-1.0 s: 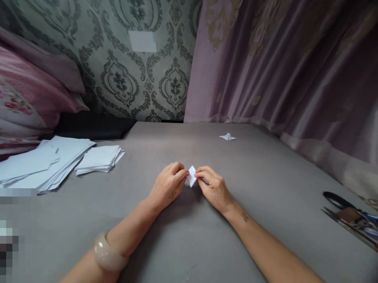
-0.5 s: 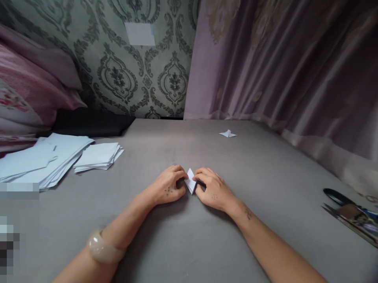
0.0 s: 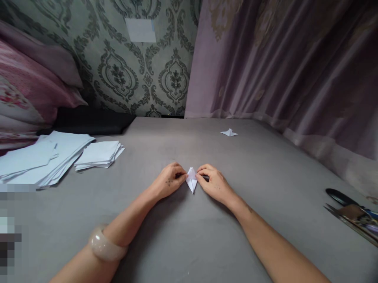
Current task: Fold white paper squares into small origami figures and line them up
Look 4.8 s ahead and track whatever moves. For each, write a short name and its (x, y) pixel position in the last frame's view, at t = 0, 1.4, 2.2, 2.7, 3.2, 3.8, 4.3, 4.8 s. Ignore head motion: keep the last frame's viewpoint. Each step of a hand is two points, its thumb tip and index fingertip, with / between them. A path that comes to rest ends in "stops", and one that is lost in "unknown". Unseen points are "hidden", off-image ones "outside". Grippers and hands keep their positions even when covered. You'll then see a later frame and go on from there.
left hand: (188, 176)/(188, 179) (186, 177)/(188, 178) (185, 176)/(185, 181) (187, 177)/(186, 180) (186, 177)/(185, 181) (187, 178)/(193, 181) (180, 181)/(192, 184) (173, 177)/(184, 180)
right hand: (198, 175)/(196, 180) (198, 178)/(194, 176) (194, 175)/(193, 179) (193, 175)/(195, 179) (193, 174)/(196, 179) (199, 176)/(198, 175) (204, 182)/(192, 182) (207, 182)/(195, 182)

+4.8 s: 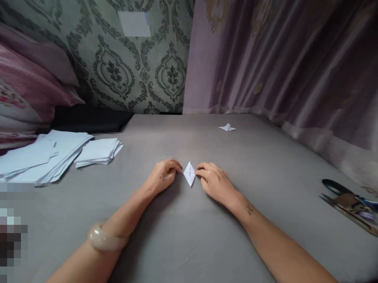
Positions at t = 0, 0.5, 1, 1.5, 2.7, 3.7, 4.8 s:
white diamond-shaped folded paper: (190, 174) (191, 173) (190, 151) (195, 155) (192, 163) (190, 168) (192, 174)
left hand: (172, 172)/(182, 174) (189, 171)/(185, 172) (187, 160)/(185, 161) (191, 163)/(191, 163) (191, 165)/(190, 165) (194, 165)/(188, 162) (197, 169)/(198, 170)
right hand: (205, 176)/(194, 176) (205, 170)/(195, 169) (205, 164)/(201, 159) (201, 160)/(197, 160) (197, 163)/(194, 164) (191, 168)/(190, 163) (196, 165)/(197, 169)

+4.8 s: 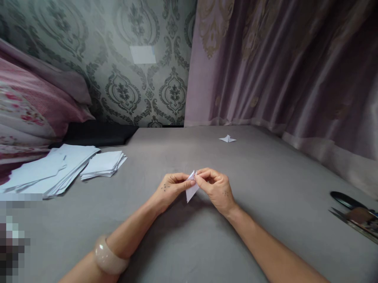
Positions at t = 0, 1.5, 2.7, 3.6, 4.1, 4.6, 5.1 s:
white diamond-shaped folded paper: (192, 186) (194, 188) (190, 179) (191, 175) stops
left hand: (196, 181)/(198, 182) (198, 183)/(198, 186) (190, 173)/(195, 178) (189, 173)/(186, 177) (189, 172)/(187, 176) (189, 174)/(187, 177) (193, 176)/(191, 171)
right hand: (196, 177)/(197, 181) (199, 173)/(198, 178) (195, 174)/(194, 182) (198, 172)/(196, 176) (196, 175)/(193, 175) (196, 175)/(194, 174) (195, 177)/(196, 177)

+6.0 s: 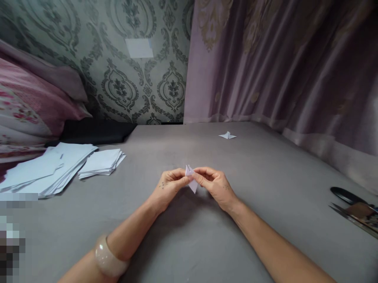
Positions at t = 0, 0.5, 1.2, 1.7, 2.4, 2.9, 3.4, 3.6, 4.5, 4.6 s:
right hand: (193, 175)/(192, 174) (195, 173)/(193, 177) (196, 172)/(193, 179) (196, 174)/(198, 179) (193, 176)/(194, 182) (191, 178)/(194, 179) (194, 176)/(195, 179) (195, 175)/(195, 179) (198, 183)/(194, 186) (198, 184)/(194, 187)

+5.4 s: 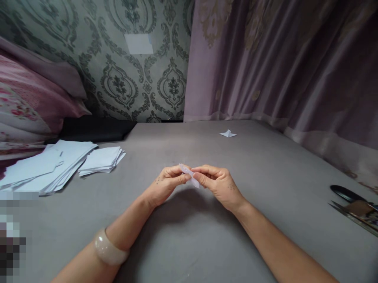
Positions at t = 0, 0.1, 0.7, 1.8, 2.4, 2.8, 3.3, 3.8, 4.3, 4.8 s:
white diamond-shaped folded paper: (190, 175) (190, 175) (192, 178) (194, 184) stops
left hand: (191, 176)/(194, 177) (192, 176)/(195, 177) (192, 173)/(188, 182) (183, 189)/(197, 189) (180, 185)/(194, 187) (177, 182)/(192, 187) (177, 181)/(189, 187) (180, 186)/(193, 186) (189, 188)/(192, 187) (189, 180)/(189, 185)
right hand: (193, 175)/(189, 172) (193, 175)/(190, 172) (195, 174)/(197, 180) (209, 218)/(189, 212) unknown

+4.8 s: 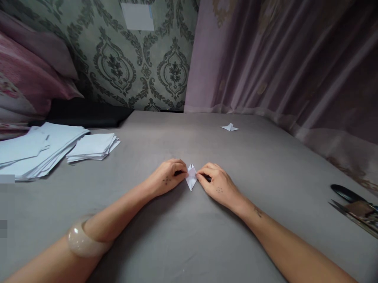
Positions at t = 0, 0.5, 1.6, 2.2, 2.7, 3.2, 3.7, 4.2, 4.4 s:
left hand: (188, 173)/(188, 177) (186, 172)/(185, 177) (186, 179)/(192, 182) (177, 177)/(190, 180) (175, 171)/(186, 175) (197, 183)/(194, 175) (195, 169)/(192, 171) (185, 175)/(189, 175) (188, 183)/(196, 181)
right hand: (199, 174)/(196, 179) (197, 172)/(197, 177) (200, 179)/(191, 178) (212, 187)/(198, 183) (214, 180)/(200, 179) (211, 187)/(191, 174) (206, 172)/(204, 167) (201, 177)/(201, 173) (201, 176)/(201, 176)

